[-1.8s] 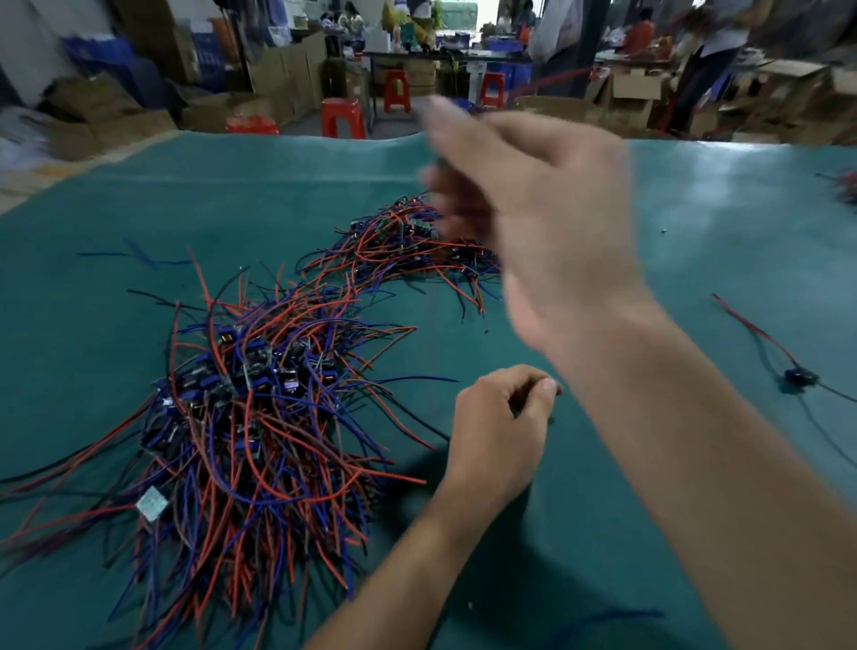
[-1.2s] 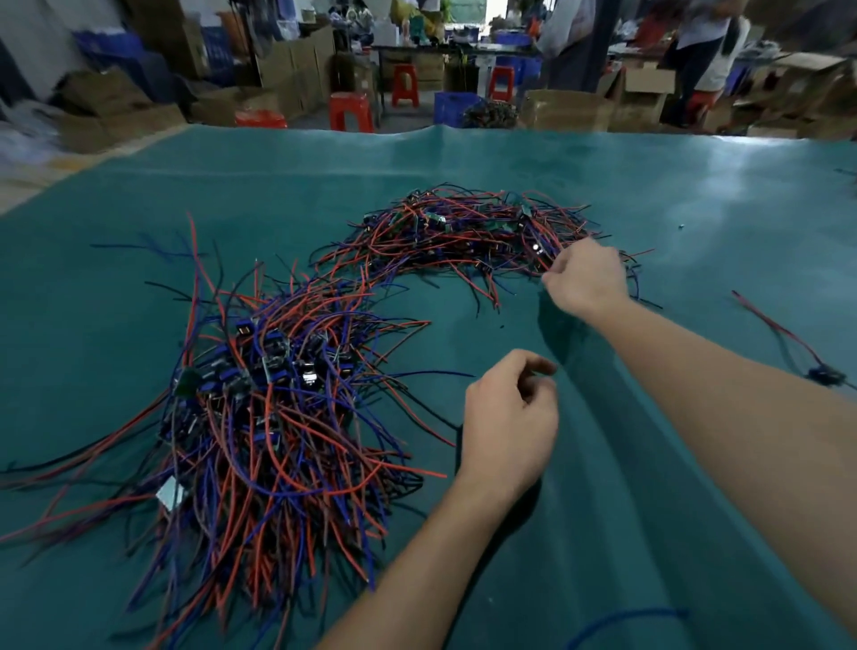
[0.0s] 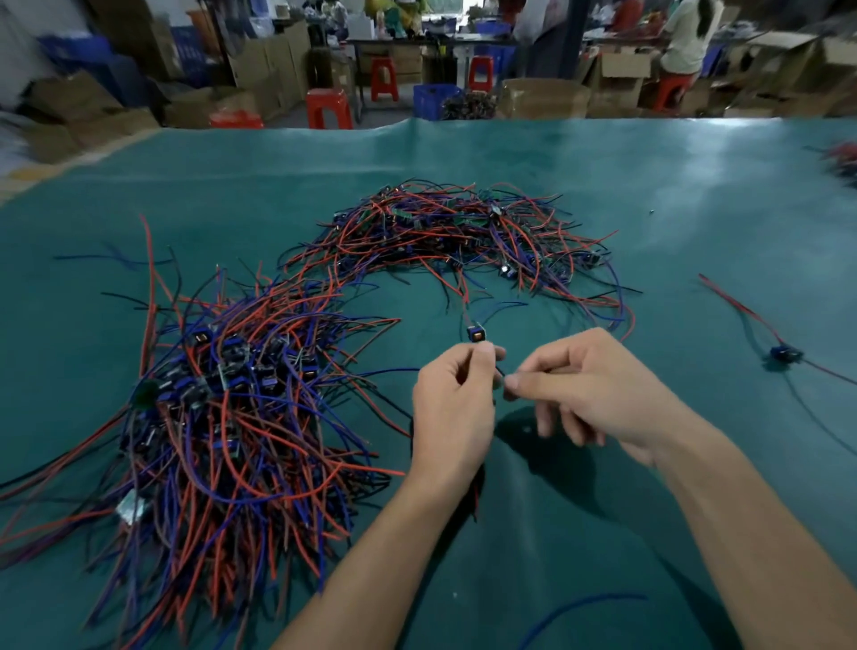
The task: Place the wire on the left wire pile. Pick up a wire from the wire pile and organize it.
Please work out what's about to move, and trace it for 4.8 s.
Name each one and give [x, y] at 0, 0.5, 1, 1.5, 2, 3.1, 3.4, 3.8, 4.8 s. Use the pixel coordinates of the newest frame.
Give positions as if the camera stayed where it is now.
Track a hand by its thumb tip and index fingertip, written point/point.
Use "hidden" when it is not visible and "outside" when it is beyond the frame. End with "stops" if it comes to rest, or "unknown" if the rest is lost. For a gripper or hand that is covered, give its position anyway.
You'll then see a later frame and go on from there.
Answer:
small module with colored wires: [477, 334] [534, 360] [549, 371] [608, 280] [236, 260] hidden hidden hidden hidden
small module with colored wires: hidden hidden hidden hidden hidden hidden hidden [540, 284] [558, 334]
left hand: [482, 343]/[507, 360] [521, 365]/[530, 389] [528, 369]/[540, 397] [529, 368]/[542, 397] [518, 378]/[532, 396] [511, 375]/[528, 376] [511, 375]/[528, 378] [498, 349]/[508, 353] [525, 364]/[529, 365]
right hand: [505, 377]/[511, 398] [519, 334]/[508, 356] [675, 290]/[667, 300] [592, 285]/[591, 289] [259, 187]/[313, 246] [508, 287]/[532, 283] [520, 282]/[541, 277] [521, 306]/[555, 328] [560, 319]/[569, 302]

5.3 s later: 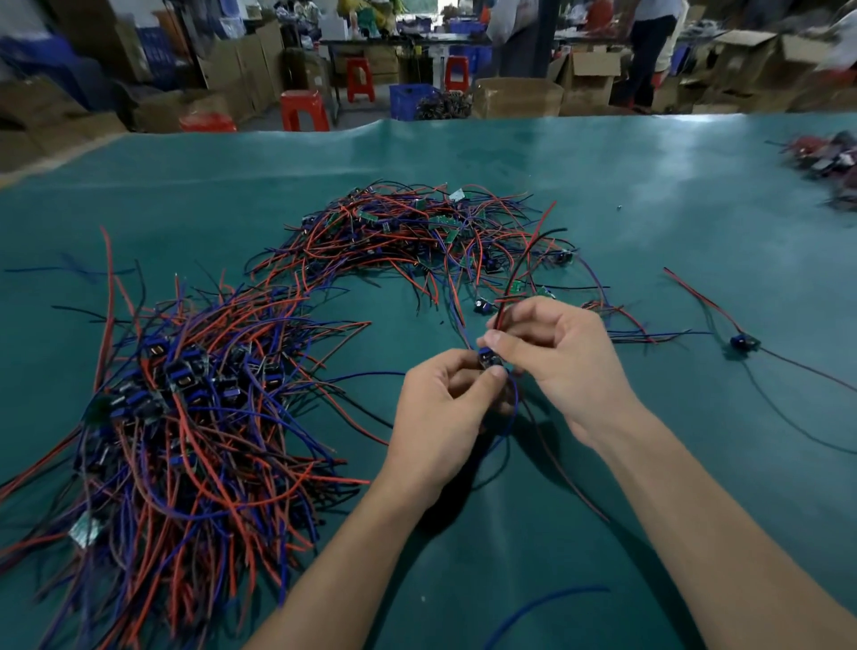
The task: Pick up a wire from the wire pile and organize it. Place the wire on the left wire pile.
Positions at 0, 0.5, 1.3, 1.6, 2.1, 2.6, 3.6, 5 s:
small module with colored wires: [489, 358] [513, 367] [526, 295] [401, 124] hidden hidden hidden hidden
small module with colored wires: hidden hidden hidden hidden [592, 347] [601, 245] [506, 372] hidden
left hand: [498, 368]/[507, 371] [508, 387]/[517, 395] [501, 371]/[512, 386] [501, 369]/[514, 386] [479, 377]/[491, 364] [451, 344]/[472, 349] [500, 391]/[521, 387] [492, 383]/[501, 378]
right hand: [484, 337]/[492, 327] [539, 296]/[538, 296] [508, 299]/[509, 307] [364, 59]/[375, 136] [607, 336]/[568, 338] [604, 245]/[572, 247] [601, 285]/[608, 294] [479, 312]/[484, 307]

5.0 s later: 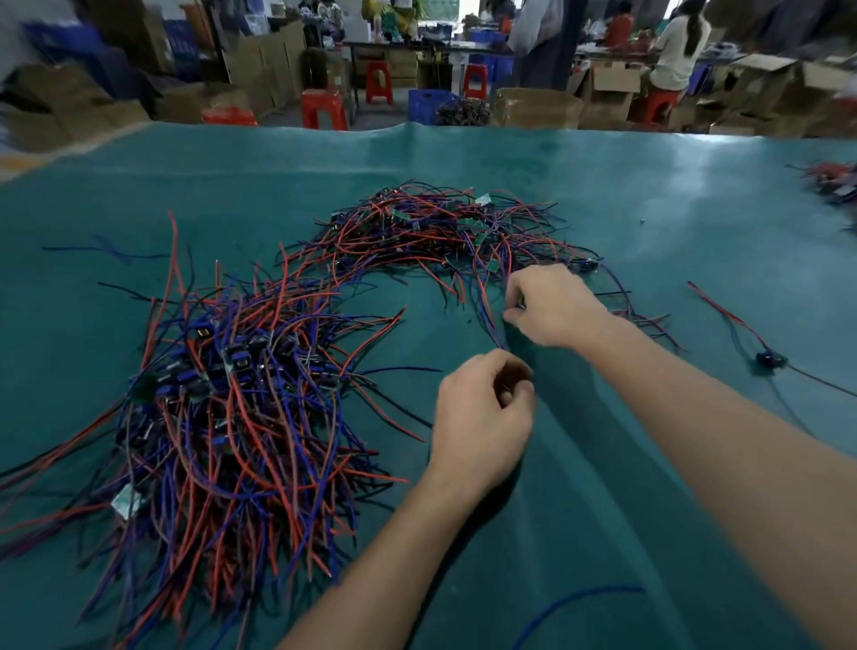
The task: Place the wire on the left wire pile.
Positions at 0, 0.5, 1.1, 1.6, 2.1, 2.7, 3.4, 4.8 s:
small module with colored wires: [518, 304] [513, 343] [544, 363] [548, 305] [258, 252] hidden hidden hidden
small module with colored wires: [572, 303] [572, 303] [572, 303] hidden hidden [607, 279] [504, 352] [587, 241]
left hand: [522, 384]/[532, 380] [515, 351]/[522, 361] [522, 371]/[542, 390] [518, 362]/[532, 389] [527, 374]/[532, 399] [518, 367]/[525, 372] [494, 365]/[525, 360] [542, 373]/[553, 400]
right hand: [505, 315]/[511, 311] [524, 342]/[503, 326] [649, 284]/[647, 292] [533, 312]/[536, 316] [309, 158]/[335, 247] [592, 269]/[604, 264] [518, 351]/[517, 350] [576, 244]/[584, 237]

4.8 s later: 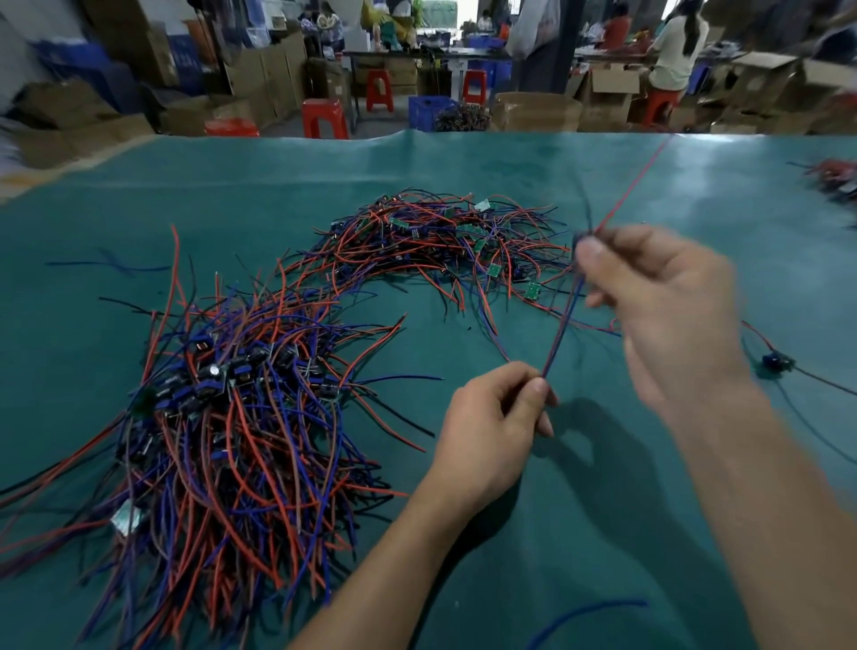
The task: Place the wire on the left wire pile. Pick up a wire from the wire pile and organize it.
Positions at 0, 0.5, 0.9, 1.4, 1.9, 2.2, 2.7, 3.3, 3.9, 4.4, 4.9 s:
small module with colored wires: [532, 291] [541, 280] [545, 275] [572, 328] [552, 346] [535, 352] [535, 356] [511, 374] [549, 373] [512, 354] [389, 155]
left hand: [543, 380]/[555, 407] [531, 376]/[540, 389] [529, 376]/[536, 385] [506, 351]/[525, 348] [479, 334]/[479, 333] [499, 336]/[458, 316] [530, 357]/[525, 378] [527, 389]/[533, 370] [537, 395]/[549, 412] [513, 369]/[516, 400] [527, 385]/[543, 394]
right hand: [574, 250]/[581, 243] [493, 241]/[491, 238] [546, 276]/[549, 272] [598, 321]/[573, 311] [552, 336]/[531, 297] [537, 343]/[524, 314] [533, 331]/[531, 332] [509, 343]/[511, 344] [595, 302]/[595, 309] [511, 352]/[511, 348] [395, 127]/[390, 169]

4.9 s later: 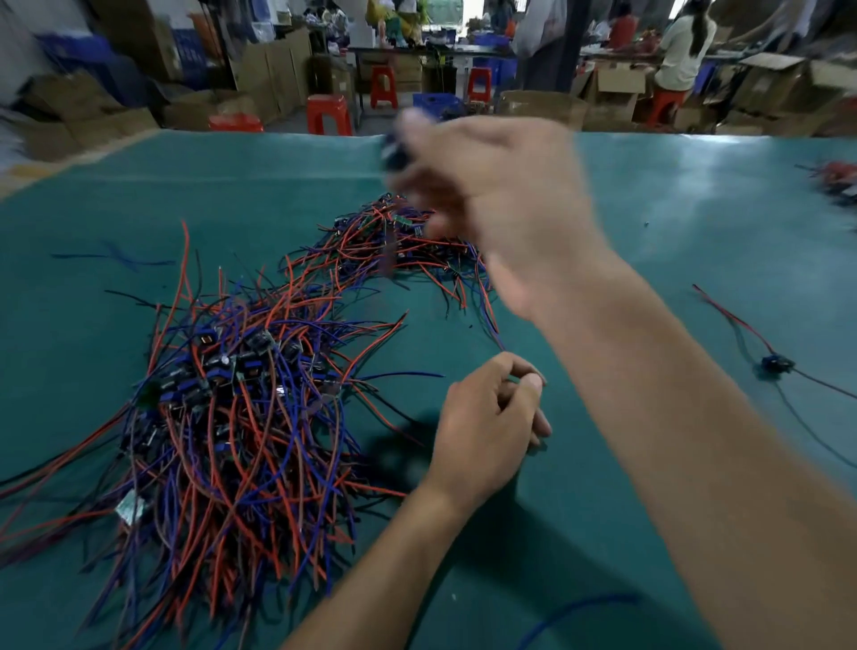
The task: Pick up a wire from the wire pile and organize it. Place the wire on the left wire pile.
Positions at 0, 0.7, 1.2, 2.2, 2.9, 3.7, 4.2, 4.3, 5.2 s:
small module with colored wires: hidden [500, 291] [656, 276] [519, 356] [538, 368] [591, 219] hidden hidden hidden
small module with colored wires: hidden hidden [544, 295] [544, 295] [544, 295] [544, 295] [544, 295] [540, 287] [511, 359]
left hand: [528, 383]/[544, 392] [527, 377]/[531, 366] [515, 367]/[515, 353] [538, 370]/[531, 381] [526, 379]/[537, 396] [525, 372]/[535, 396] [516, 367]/[523, 379] [514, 367]/[522, 377] [500, 364]/[522, 370]
right hand: [401, 125]/[396, 167] [489, 289]/[502, 285] [648, 261]/[647, 257] [527, 352]/[522, 332] [569, 331]/[570, 323] [584, 214]/[580, 234] [519, 274]/[529, 267] [536, 303]/[542, 288] [519, 350]/[507, 350]

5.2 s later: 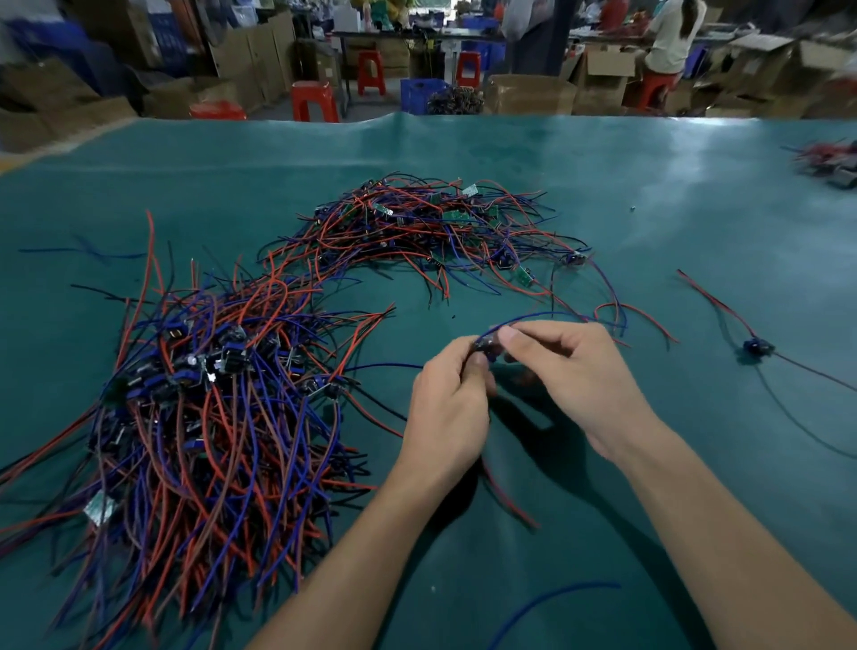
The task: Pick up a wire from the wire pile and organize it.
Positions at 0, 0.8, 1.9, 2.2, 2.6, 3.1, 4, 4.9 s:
small module with colored wires: [487, 347] [526, 365] [467, 143] [253, 359] hidden hidden hidden hidden
small module with colored wires: hidden hidden hidden hidden [543, 258] [467, 333] [543, 342] [549, 133]
left hand: [481, 353]/[504, 358] [505, 355]/[524, 401] [498, 354]/[516, 390] [499, 349]/[513, 384] [497, 344]/[510, 374] [478, 333]/[486, 362] [516, 366]/[539, 390] [507, 349]/[516, 385]
right hand: [501, 338]/[489, 338] [521, 338]/[517, 349] [445, 112]/[446, 140] [453, 219]/[455, 228] [530, 253]/[541, 254] [474, 375]/[467, 336] [547, 302]/[550, 317] [520, 147]/[510, 161]

